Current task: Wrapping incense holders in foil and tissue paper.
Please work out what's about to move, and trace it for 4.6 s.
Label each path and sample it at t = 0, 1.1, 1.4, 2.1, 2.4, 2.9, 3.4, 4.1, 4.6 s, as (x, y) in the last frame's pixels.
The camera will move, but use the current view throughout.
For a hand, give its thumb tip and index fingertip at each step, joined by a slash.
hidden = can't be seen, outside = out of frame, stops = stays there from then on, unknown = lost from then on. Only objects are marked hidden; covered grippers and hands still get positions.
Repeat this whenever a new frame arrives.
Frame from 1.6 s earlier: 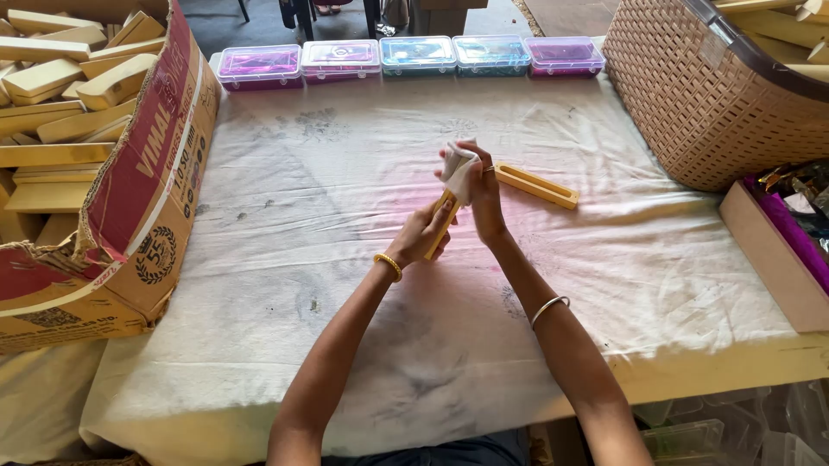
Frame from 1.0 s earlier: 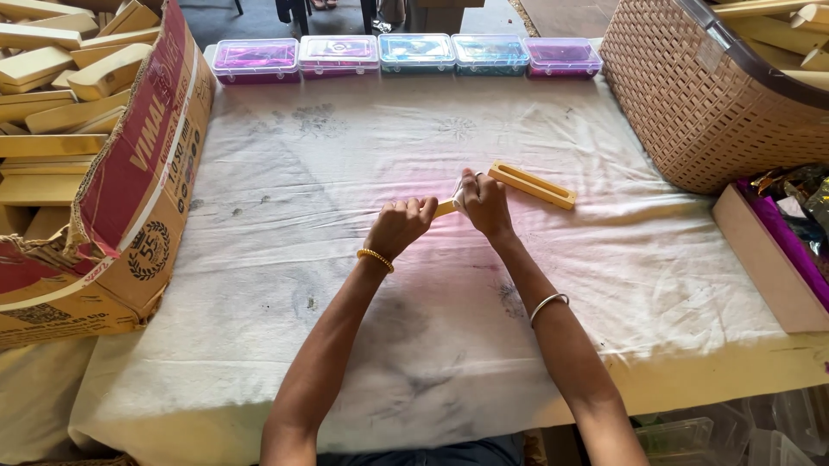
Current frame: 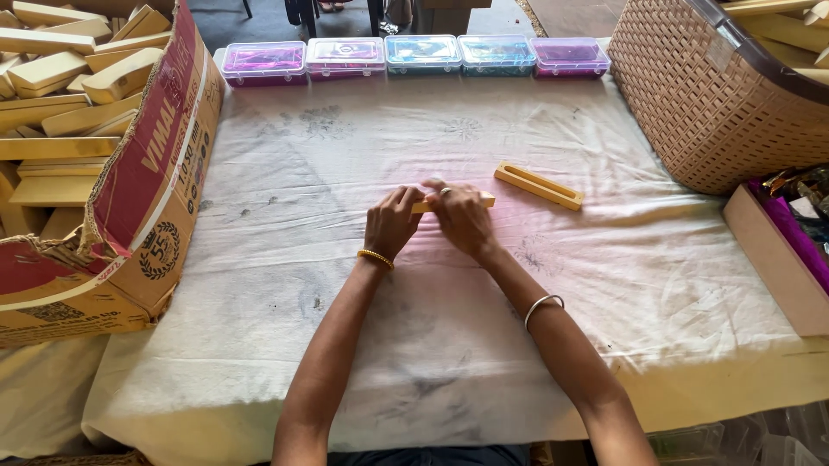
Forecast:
yellow wooden incense holder: (447, 203) (436, 206) (430, 202) (429, 203) (431, 208) (435, 203) (448, 206) (421, 201) (466, 203)
small white wiping cloth: (437, 197) (449, 189) (442, 207) (456, 202) (425, 213) (420, 209) (423, 202) (440, 200) (444, 205)
left hand: (423, 201)/(417, 197) (422, 198)/(425, 186) (414, 201)/(413, 170) (410, 198)/(412, 171) (418, 200)/(417, 174) (419, 203)/(415, 175) (415, 193)/(410, 162) (414, 199)/(400, 173) (440, 208)/(426, 180)
right hand: (432, 192)/(441, 205) (444, 185)/(447, 184) (438, 201)/(426, 195) (455, 207)/(444, 184) (415, 222)/(410, 206) (415, 214)/(406, 202) (416, 213)/(421, 194) (439, 207)/(444, 190) (450, 189)/(454, 189)

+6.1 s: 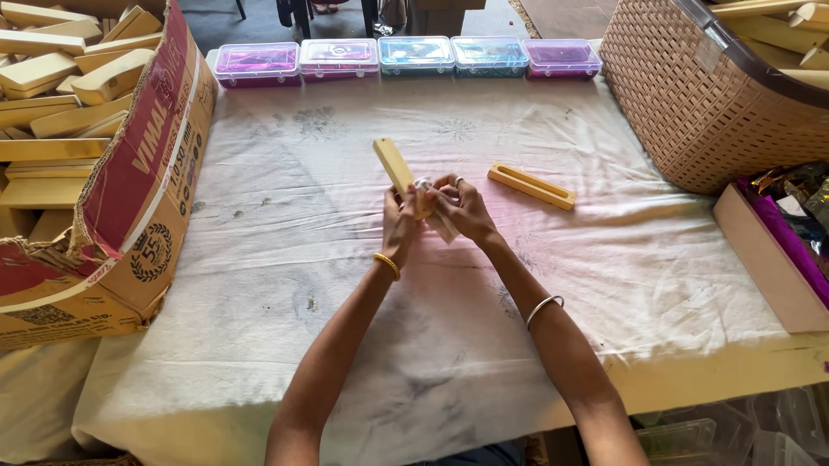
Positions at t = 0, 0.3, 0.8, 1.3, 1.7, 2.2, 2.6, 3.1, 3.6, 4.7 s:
yellow wooden incense holder: (400, 176) (409, 179) (446, 210) (451, 211) (447, 209) (427, 203) (428, 201) (431, 201) (436, 192) (443, 189)
small white wiping cloth: (434, 208) (455, 155) (465, 173) (468, 177) (473, 171) (456, 180) (442, 185) (431, 205) (441, 187) (436, 186)
left hand: (411, 185)/(407, 186) (394, 182)/(412, 185) (426, 197)/(447, 205) (451, 225)/(446, 205) (438, 222)/(432, 192) (424, 214)/(410, 192) (423, 214)/(415, 189) (425, 208)/(419, 185) (411, 192)/(403, 169) (417, 197)/(407, 166)
right hand: (431, 193)/(431, 190) (457, 168)/(457, 164) (468, 172)/(458, 162) (475, 167)/(471, 177) (473, 165)/(478, 164) (444, 200)/(442, 196) (428, 198)/(435, 198) (431, 197)/(428, 185) (450, 190)/(448, 182) (448, 189)/(441, 174)

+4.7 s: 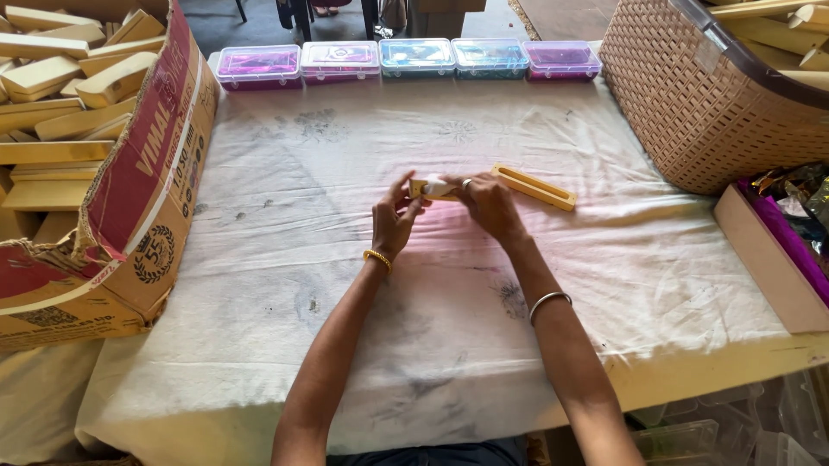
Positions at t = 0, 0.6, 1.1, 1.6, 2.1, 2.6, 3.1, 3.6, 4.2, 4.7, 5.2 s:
yellow wooden incense holder: (446, 190) (444, 190) (446, 190) (449, 194) (440, 206) (443, 203) (437, 203) (447, 198) (360, 172) stops
yellow wooden incense holder: (534, 186) (534, 186) (534, 186) (534, 186) (534, 186) (534, 186) (534, 186) (534, 186) (533, 184) (471, 189) (450, 201)
small white wiping cloth: (438, 188) (454, 183) (437, 186) (466, 191) (442, 199) (447, 202) (459, 192) (471, 197) (511, 165) (448, 186) (422, 205)
left hand: (420, 198)/(410, 167) (416, 197)/(400, 169) (425, 199)/(424, 180) (421, 202)/(416, 187) (427, 206)/(424, 203) (430, 204)/(437, 193) (417, 206)/(417, 190) (409, 191)/(413, 183) (360, 200)/(335, 179) (440, 221)/(415, 182) (424, 212)/(417, 183)
right hand: (450, 190)/(443, 175) (472, 177)/(468, 174) (455, 183)/(444, 172) (423, 196)/(415, 177) (447, 192)/(456, 203) (452, 188)/(455, 199) (460, 185)/(459, 193) (471, 171)/(460, 194) (500, 182)/(511, 167) (466, 188)/(453, 185) (430, 208)/(422, 201)

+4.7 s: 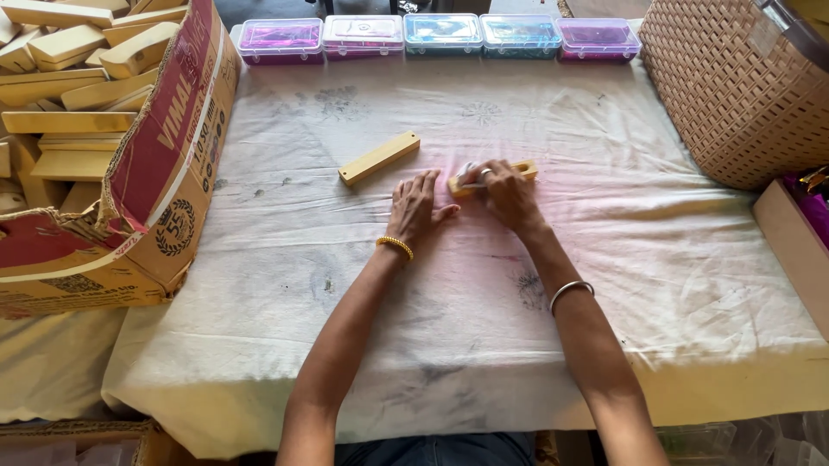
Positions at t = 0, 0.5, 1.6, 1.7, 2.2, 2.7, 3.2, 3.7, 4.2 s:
yellow wooden incense holder: (492, 179) (470, 190) (470, 185) stops
small white wiping cloth: (468, 175) (440, 193) (449, 184) (463, 178) (453, 186) (453, 185) (452, 187) (469, 171) (482, 168)
left hand: (458, 211)/(434, 169) (442, 200)/(436, 170) stops
right hand: (486, 178)/(473, 174) (448, 196)/(441, 190) (461, 189)/(449, 187) (476, 182)/(462, 185) (452, 186)/(443, 183) (456, 189)/(449, 185) (454, 186)/(452, 185) (478, 172)/(475, 167) (494, 171)/(492, 154)

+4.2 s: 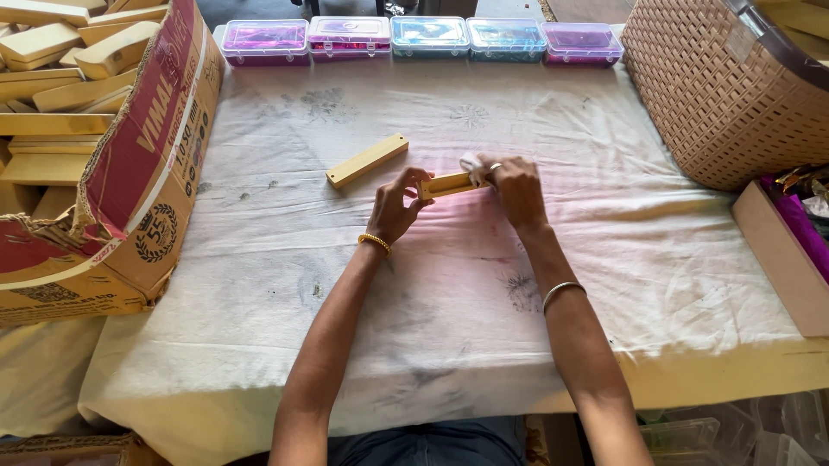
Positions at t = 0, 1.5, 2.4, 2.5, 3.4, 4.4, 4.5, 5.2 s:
yellow wooden incense holder: (457, 183) (458, 180) (469, 182) (462, 184) (445, 185) (453, 189) (445, 186) (448, 162)
small white wiping cloth: (474, 168) (497, 162) (505, 151) (500, 146) (468, 184) (427, 183) (454, 200) (511, 141)
left hand: (434, 196)/(428, 176) (441, 199)/(429, 175) (455, 202)/(442, 180) (449, 203)/(435, 180) (437, 199)/(426, 180) (423, 176)/(426, 181) (421, 174)/(423, 184) (398, 158)/(413, 178)
right hand: (486, 171)/(484, 154) (491, 160)/(496, 155) (515, 146)/(509, 153) (505, 145)/(508, 141) (453, 198)/(453, 190) (430, 200)/(422, 179) (444, 193)/(440, 174) (544, 142)/(529, 135)

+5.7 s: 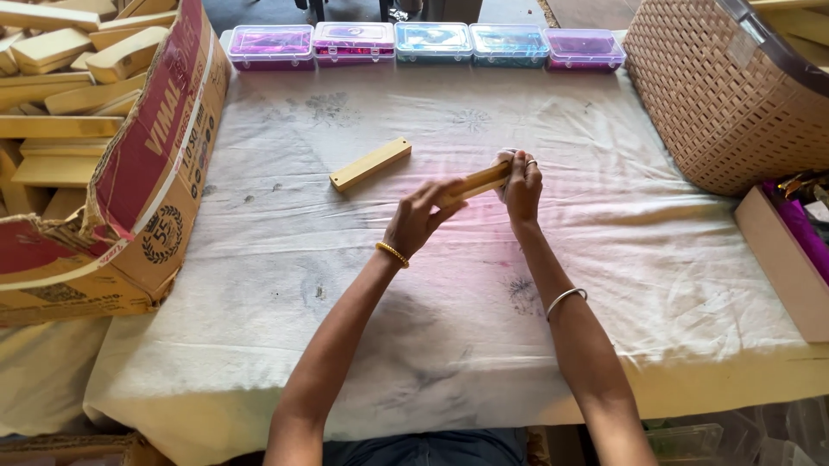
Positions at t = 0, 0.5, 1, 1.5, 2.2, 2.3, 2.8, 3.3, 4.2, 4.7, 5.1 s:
yellow wooden incense holder: (474, 183) (453, 183) (405, 167) (465, 199) (461, 195) (463, 190) (460, 191) (464, 178) (460, 182) (444, 168) (452, 169)
small white wiping cloth: (505, 171) (485, 185) (461, 160) (486, 158) (488, 167) (500, 158) (471, 169) (445, 179) (447, 192) (483, 170) (490, 167)
left hand: (464, 204)/(463, 181) (438, 185)/(426, 162) (402, 174)/(422, 173) (472, 223)/(462, 206) (459, 214)/(450, 190) (451, 207)/(441, 189) (438, 196)/(425, 158) (415, 169)/(428, 170) (394, 167)/(417, 163) (408, 168)/(415, 157) (414, 167)/(421, 154)
right hand: (522, 153)/(503, 156) (500, 160)/(475, 175) (463, 167)/(467, 154) (483, 166)/(474, 138) (496, 154)/(485, 176) (507, 151)/(498, 161) (419, 204)/(420, 173) (437, 192)/(444, 199) (451, 203)/(439, 164) (497, 157)/(493, 146) (514, 151)/(501, 163)

